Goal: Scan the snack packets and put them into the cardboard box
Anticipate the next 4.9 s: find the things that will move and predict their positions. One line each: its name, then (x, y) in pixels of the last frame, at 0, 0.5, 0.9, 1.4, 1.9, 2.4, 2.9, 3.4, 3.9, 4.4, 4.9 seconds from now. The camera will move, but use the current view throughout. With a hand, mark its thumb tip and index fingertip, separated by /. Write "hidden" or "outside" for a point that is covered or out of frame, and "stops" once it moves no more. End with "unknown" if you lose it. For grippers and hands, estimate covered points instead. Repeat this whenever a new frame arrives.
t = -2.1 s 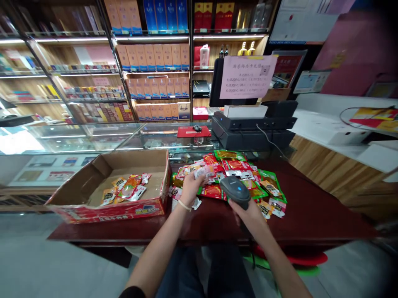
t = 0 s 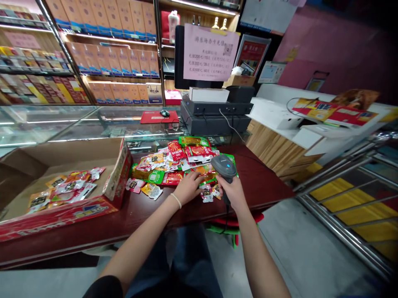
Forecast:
gray handheld barcode scanner: (224, 166) (233, 170) (237, 170) (218, 169) (186, 174) (179, 165) (161, 163) (185, 145) (187, 146) (186, 150) (175, 159)
large green snack packet: (206, 172) (209, 172) (194, 158) (165, 161) (159, 164) (121, 141) (79, 167) (71, 175) stops
small yellow and white snack packet: hidden hidden hidden hidden hidden hidden hidden hidden (161, 159) (157, 156) (153, 156)
left hand: (202, 189)/(204, 178) (203, 182)/(204, 181) (182, 162)/(183, 161) (167, 171)/(164, 162) (159, 176)/(158, 166) (102, 162)/(105, 149) (76, 171)/(80, 161) (112, 160)/(119, 151) (159, 164)/(160, 153) (154, 157)/(153, 156) (151, 155)/(151, 154)
right hand: (216, 176)/(219, 183) (226, 178)/(228, 183) (228, 178)/(229, 184) (208, 179)/(212, 183) (177, 186)/(183, 187) (169, 177)/(179, 180) (152, 174)/(161, 178) (177, 155)/(181, 159) (180, 152)/(185, 159) (178, 157)/(184, 163) (172, 167)/(175, 163)

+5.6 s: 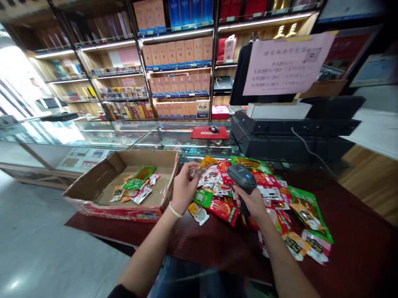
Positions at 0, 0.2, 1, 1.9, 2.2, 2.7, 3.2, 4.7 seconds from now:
gray handheld barcode scanner: (242, 177) (238, 179) (246, 176) (249, 176) (240, 178) (227, 185) hidden (261, 199)
small yellow and white snack packet: (206, 164) (167, 157) hidden (158, 180) stops
small pink and white snack packet: hidden hidden (198, 180) (208, 174) (204, 172) (200, 170) (204, 169) hidden
left hand: (198, 172)/(196, 166) (160, 168)/(163, 162) (181, 170)/(184, 163) (210, 178)/(209, 175) (203, 172)/(202, 171) (199, 171)/(197, 171) (205, 172)/(203, 170) (168, 182)/(174, 172)
right hand: (233, 186)/(235, 194) (229, 187)/(234, 197) (238, 184)/(242, 192) (239, 183)/(243, 191) (231, 187)/(237, 192) (224, 196)/(224, 187) unknown

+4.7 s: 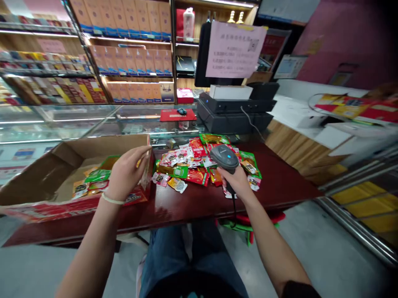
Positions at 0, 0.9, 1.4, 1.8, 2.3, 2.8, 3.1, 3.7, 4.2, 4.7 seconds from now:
gray handheld barcode scanner: (225, 157) (271, 190) (262, 192) (241, 189) (224, 194) (229, 181) (221, 175) (231, 176) (275, 191) (281, 195)
small pink packet with black label: (228, 190) (230, 192) (215, 189) (190, 173) (191, 173) (169, 160) (112, 149) hidden hidden hidden
left hand: (149, 159)/(152, 149) (239, 213)/(238, 193) (218, 192)/(218, 187) (187, 173)/(188, 169) (188, 173)/(187, 167) (171, 162)/(170, 154) (119, 155)/(114, 143) (150, 162)/(152, 154) (229, 182)/(231, 179) (247, 193)/(248, 189)
right hand: (216, 168)/(221, 173) (262, 197)/(270, 210) (253, 201)/(260, 213) (237, 198)/(241, 195) (221, 205)/(221, 194) (222, 193)/(226, 192) (213, 184)/(217, 184) (223, 185)/(230, 190) (265, 198)/(272, 209) (271, 200)/(276, 209)

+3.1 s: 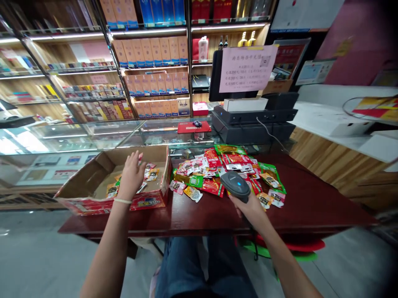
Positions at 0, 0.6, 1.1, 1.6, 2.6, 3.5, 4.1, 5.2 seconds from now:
gray handheld barcode scanner: (236, 185) (247, 187) (299, 207) (308, 212) hidden (229, 184) (213, 179) (230, 189)
small orange packet with black label: (264, 200) (264, 200) (264, 200) (269, 198) (205, 179) (170, 170) (135, 175) hidden
left hand: (145, 163)/(141, 153) (169, 170)/(171, 163) (245, 194)/(247, 191) (267, 208)/(268, 204) (205, 176)/(201, 175) (172, 170)/(171, 167) (138, 175)/(141, 169) (198, 197)/(198, 195)
right hand: (228, 195)/(232, 195) (238, 196)/(246, 202) (287, 214)/(297, 227) (296, 218)/(304, 229) unknown

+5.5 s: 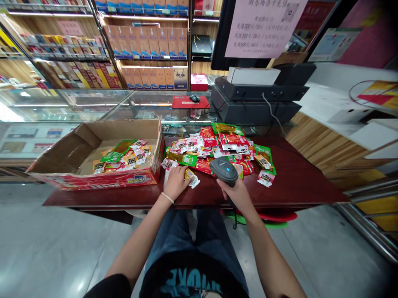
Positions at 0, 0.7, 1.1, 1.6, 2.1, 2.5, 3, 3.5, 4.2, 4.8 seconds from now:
gray handheld barcode scanner: (224, 171) (227, 171) (215, 176) (220, 174) (213, 164) (209, 164) (240, 165) (273, 159) (289, 159) (252, 161)
small yellow packet with white edge: (192, 178) (191, 159) (191, 160) (192, 158) (127, 138) hidden hidden hidden hidden hidden
red snack packet with white stripe: (233, 140) (233, 140) (233, 140) (233, 140) (233, 140) (233, 140) (233, 140) (233, 140) (235, 139) (202, 143)
left hand: (191, 178)/(189, 168) (193, 162)/(185, 157) (193, 161)/(192, 158) (194, 162)/(192, 157) (125, 148)/(128, 135) (118, 153)/(121, 140) (162, 147)/(164, 141) (229, 145)/(233, 139) (237, 140)/(235, 138) (206, 146)/(203, 142)
right hand: (216, 179)/(222, 180) (218, 180)/(222, 176) (209, 186)/(213, 183) (212, 184)/(220, 186) (204, 175)/(212, 183) (199, 174)/(208, 181) (230, 174)/(235, 179) (262, 166)/(266, 173) (279, 164)/(279, 170) (246, 168)/(249, 164)

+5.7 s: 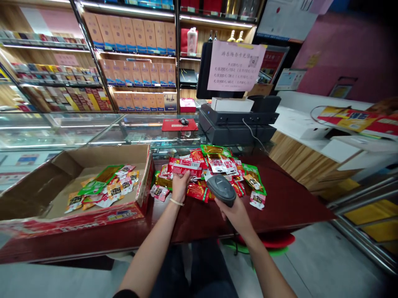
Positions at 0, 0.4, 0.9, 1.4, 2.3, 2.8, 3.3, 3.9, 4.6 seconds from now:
gray handheld barcode scanner: (235, 185) (231, 186) (210, 184) (235, 186) (264, 195) (253, 195) (223, 204) (220, 200) (196, 189)
red snack packet with white stripe: (185, 166) (177, 150) (120, 190) stops
orange snack packet with red and green border: (222, 194) (222, 194) (222, 194) (222, 194) (222, 187) (196, 180) (184, 174) (186, 173) (110, 169)
left hand: (191, 171)/(186, 169) (174, 160)/(174, 154) (95, 171)/(99, 165) (171, 179)/(174, 171) (233, 201)/(231, 197) (192, 174)/(194, 176) (185, 177)/(183, 172) (187, 177)/(183, 172) (108, 171)/(106, 163)

